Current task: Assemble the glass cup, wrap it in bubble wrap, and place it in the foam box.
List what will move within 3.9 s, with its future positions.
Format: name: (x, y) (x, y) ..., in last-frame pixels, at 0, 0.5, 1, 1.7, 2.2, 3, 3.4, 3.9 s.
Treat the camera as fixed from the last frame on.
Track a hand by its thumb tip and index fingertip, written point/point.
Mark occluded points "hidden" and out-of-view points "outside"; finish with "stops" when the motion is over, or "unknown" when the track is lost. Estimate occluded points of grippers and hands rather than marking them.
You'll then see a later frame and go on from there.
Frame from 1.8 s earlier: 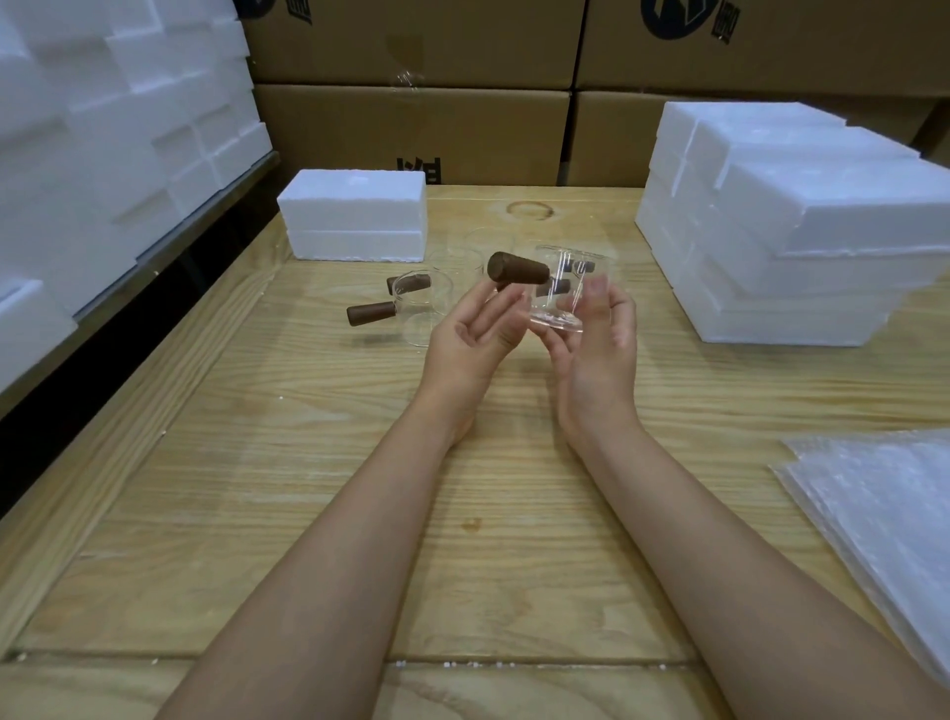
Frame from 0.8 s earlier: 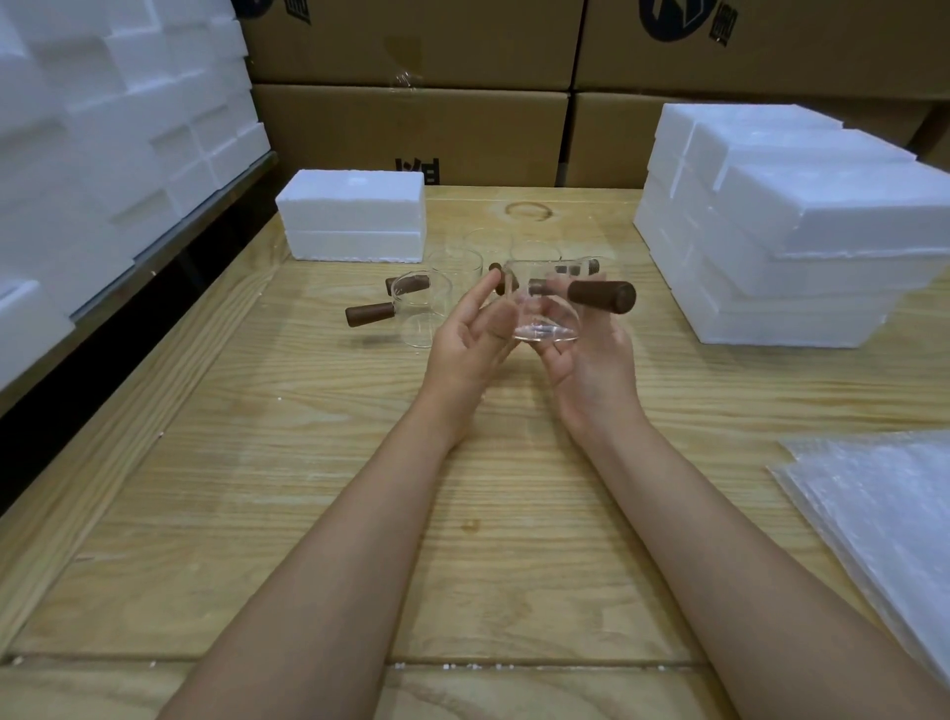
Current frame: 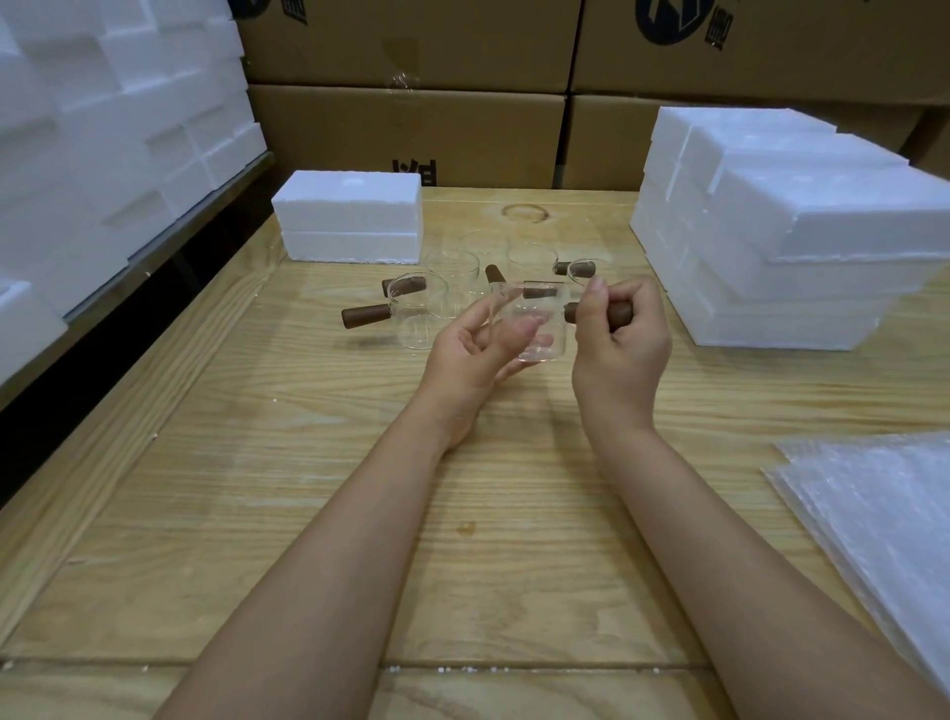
glass cup with wooden handle: (531, 319) (527, 317) (514, 318) (499, 315) (528, 305) (529, 323) (519, 326) (537, 324)
left hand: (542, 324)/(524, 295) (515, 302)/(530, 311) (483, 292)/(523, 300) (471, 294)/(501, 273) (533, 356)/(504, 265) (541, 359)/(511, 284) (534, 355)/(497, 287) (551, 370)/(520, 288)
right hand: (595, 277)/(597, 304) (570, 281)/(585, 304) (547, 287)/(525, 302) (564, 296)/(543, 313) (607, 284)/(587, 304) (600, 307)/(588, 316) (595, 307)/(580, 319) (614, 310)/(591, 325)

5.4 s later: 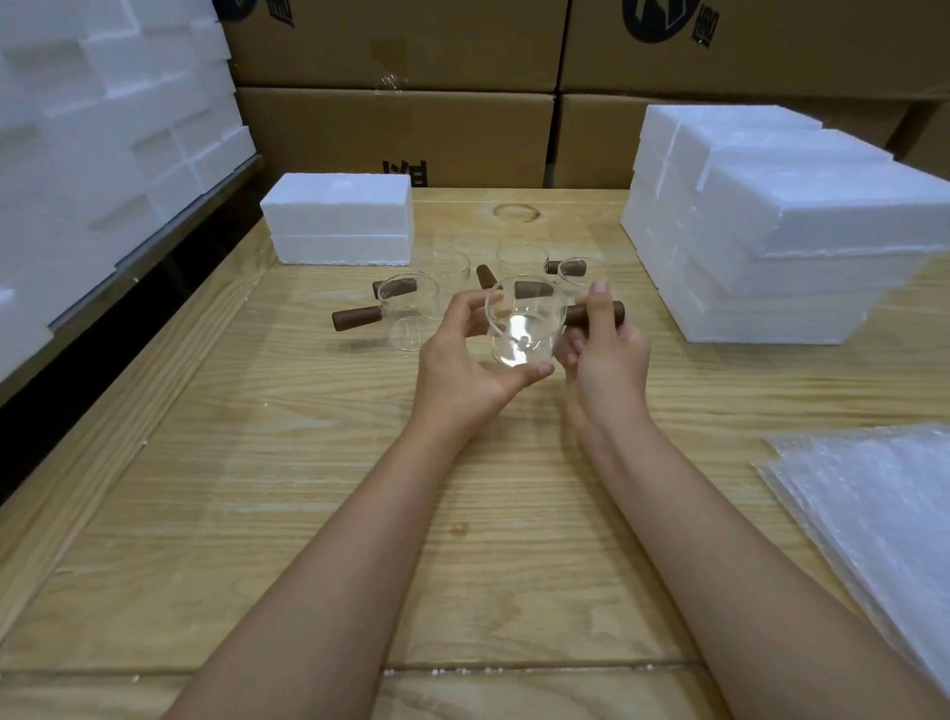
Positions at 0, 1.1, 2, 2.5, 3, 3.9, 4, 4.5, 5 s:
glass cup with wooden handle: (527, 319) (506, 343) (508, 354) (507, 356) (509, 355) (505, 368) stops
bubble wrap bag: (883, 517) (883, 517) (883, 517) (839, 463) (813, 433) (575, 303) (559, 296) (544, 304) (541, 307)
left hand: (550, 369)/(504, 301) (535, 382)/(483, 334) (528, 398)/(479, 351) (529, 397)/(479, 352) (525, 391)/(477, 344) (514, 343)/(474, 273) (483, 323)/(459, 268) (480, 282)/(476, 265) (463, 231)/(464, 233)
right hand: (593, 279)/(573, 308) (567, 295)/(558, 321) (637, 272)/(627, 282) unknown

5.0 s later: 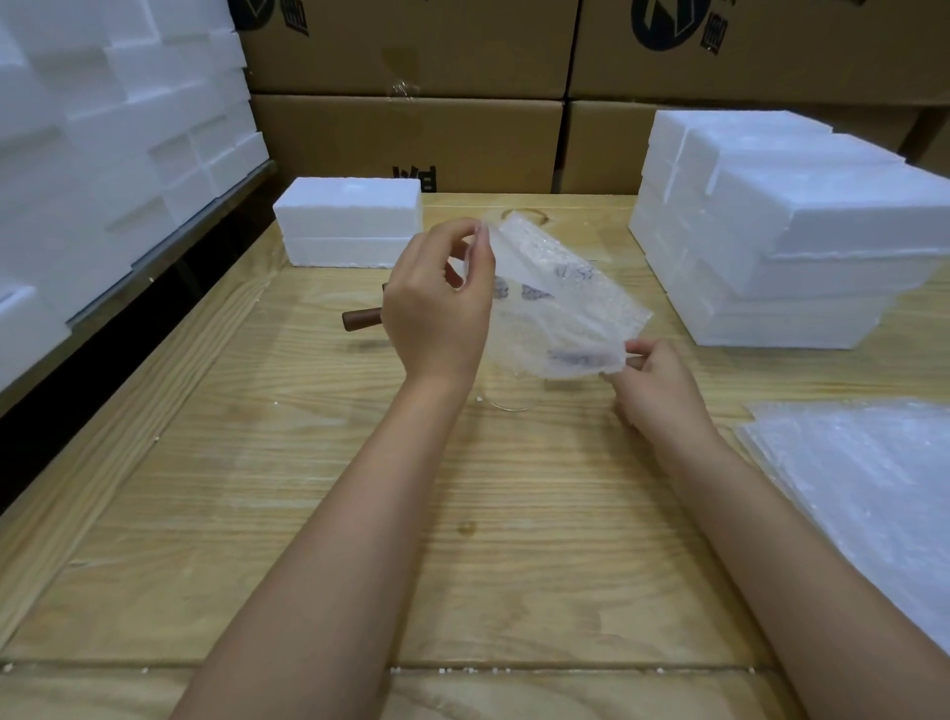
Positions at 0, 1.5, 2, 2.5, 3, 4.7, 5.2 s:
glass cup with wooden handle: (515, 368) (542, 367) (559, 327) (589, 341) (557, 363) (591, 333) (581, 336)
bubble wrap bag: (552, 301) (555, 341) (563, 342) (597, 353) (565, 350) (649, 325) (619, 319)
left hand: (473, 231)/(474, 233) (535, 274)/(532, 273) (544, 268)/(548, 271) (584, 280)/(600, 288) (574, 299)/(570, 305) (581, 344)/(586, 304) (611, 324)/(591, 286)
right hand: (594, 356)/(614, 342) (631, 352)/(618, 335) (630, 331)/(649, 315) (638, 313)/(660, 315) (602, 349)/(611, 335) unknown

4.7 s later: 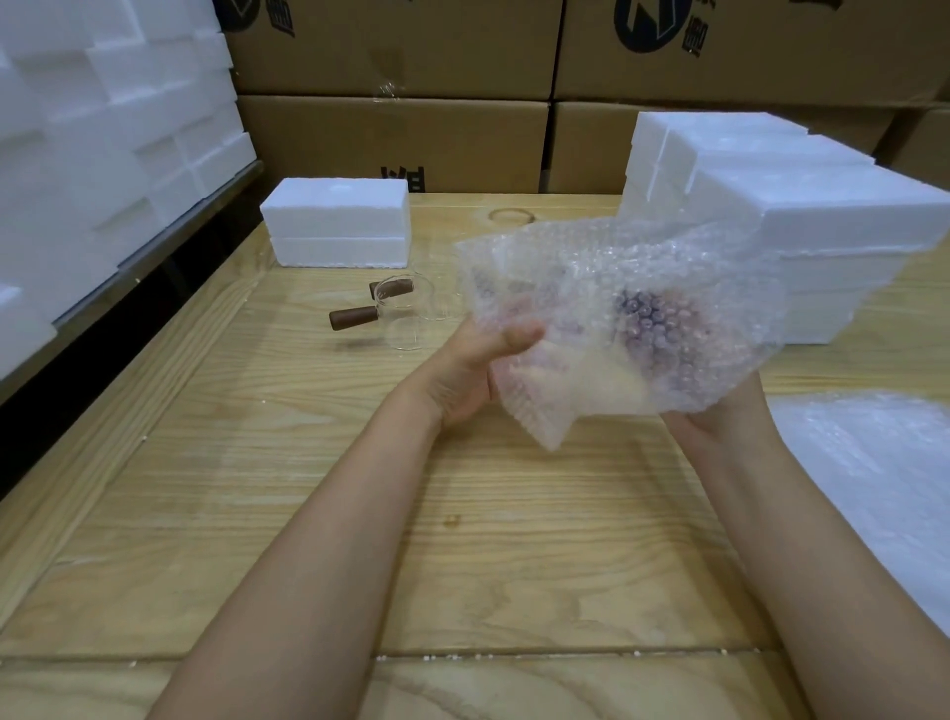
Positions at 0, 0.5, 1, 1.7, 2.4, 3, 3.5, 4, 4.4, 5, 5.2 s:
glass cup with wooden handle: (572, 330) (562, 333) (532, 344) (542, 336) (549, 345) (537, 370) (562, 374) (566, 371) (562, 370) (541, 362) (567, 364)
bubble wrap bag: (616, 319) (589, 315) (574, 319) (597, 266) (613, 282) (568, 326) (578, 344) (569, 359) (563, 361) (541, 356) (567, 359)
left hand: (558, 340)/(567, 301) (587, 320)/(572, 284) (563, 321)/(551, 291) (551, 303)/(547, 295) (564, 349)/(561, 315) (525, 349)/(547, 328) (560, 339)/(580, 314) (543, 352)/(572, 315) (560, 366)/(584, 331) (524, 358)/(552, 300) (578, 360)/(585, 317)

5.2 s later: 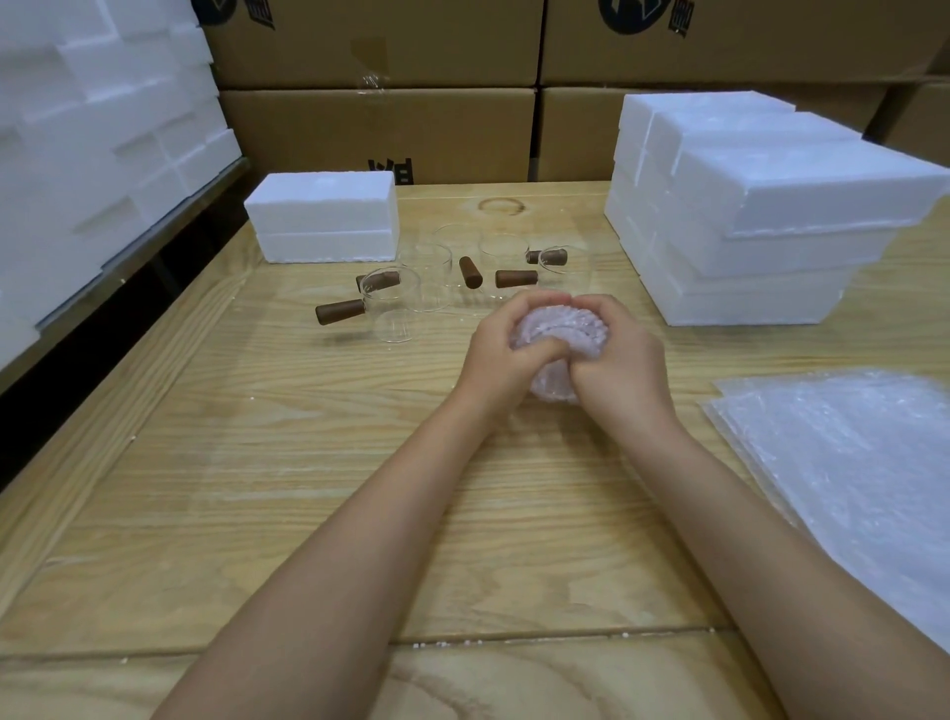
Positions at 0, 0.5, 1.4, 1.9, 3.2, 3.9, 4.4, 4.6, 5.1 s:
glass cup with wooden handle: (560, 353) (561, 348) (526, 312) (509, 316) stops
bubble wrap bag: (560, 347) (561, 340) (526, 309) (510, 315) stops
white foam box lid: (796, 186) (796, 186) (796, 186) (796, 186) hidden (419, 239) (317, 334) (322, 335) (434, 345)
white foam box base: (784, 251) (784, 251) (784, 251) (784, 251) hidden (405, 322) (318, 414) (322, 406) (299, 363)
left hand: (564, 347)/(570, 303) (547, 338)/(572, 301) (538, 337)/(510, 261) (524, 343)/(476, 283) unknown
right hand: (568, 350)/(560, 300) (566, 324)/(561, 296) (569, 309)/(573, 308) (586, 311)/(580, 297) unknown

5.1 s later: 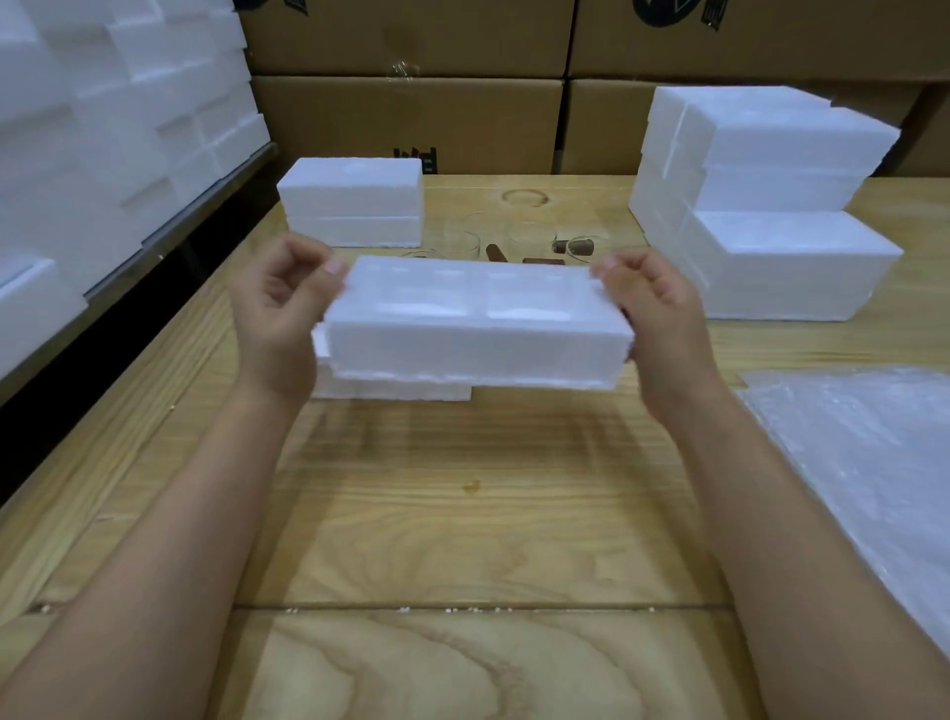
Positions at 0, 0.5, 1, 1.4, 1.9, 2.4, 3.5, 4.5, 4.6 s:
glass cup with wooden handle: (537, 304) (537, 304) (537, 304) (537, 304) (539, 281) (542, 263) (545, 275) (534, 304) (531, 317)
bubble wrap bag: (539, 302) (539, 302) (539, 302) (539, 302) (542, 280) (545, 262) (548, 275) (537, 304) (533, 317)
white foam box lid: (478, 319) (613, 391) (579, 397) stops
left hand: (339, 263)/(340, 272) (502, 344)/(470, 356) (482, 355)/(470, 359) (516, 298)/(493, 254) (528, 305)/(506, 266) (532, 306)/(500, 251) (496, 237)/(491, 294) (505, 304)/(506, 288) (502, 322)/(503, 302)
right hand: (601, 262)/(594, 272) (675, 334)/(668, 348) (640, 342)/(639, 363) (626, 269)/(621, 287) (597, 291)/(599, 290) (608, 278)/(615, 260) (640, 221)/(626, 308) (608, 294)/(605, 313) (605, 306)/(601, 323)

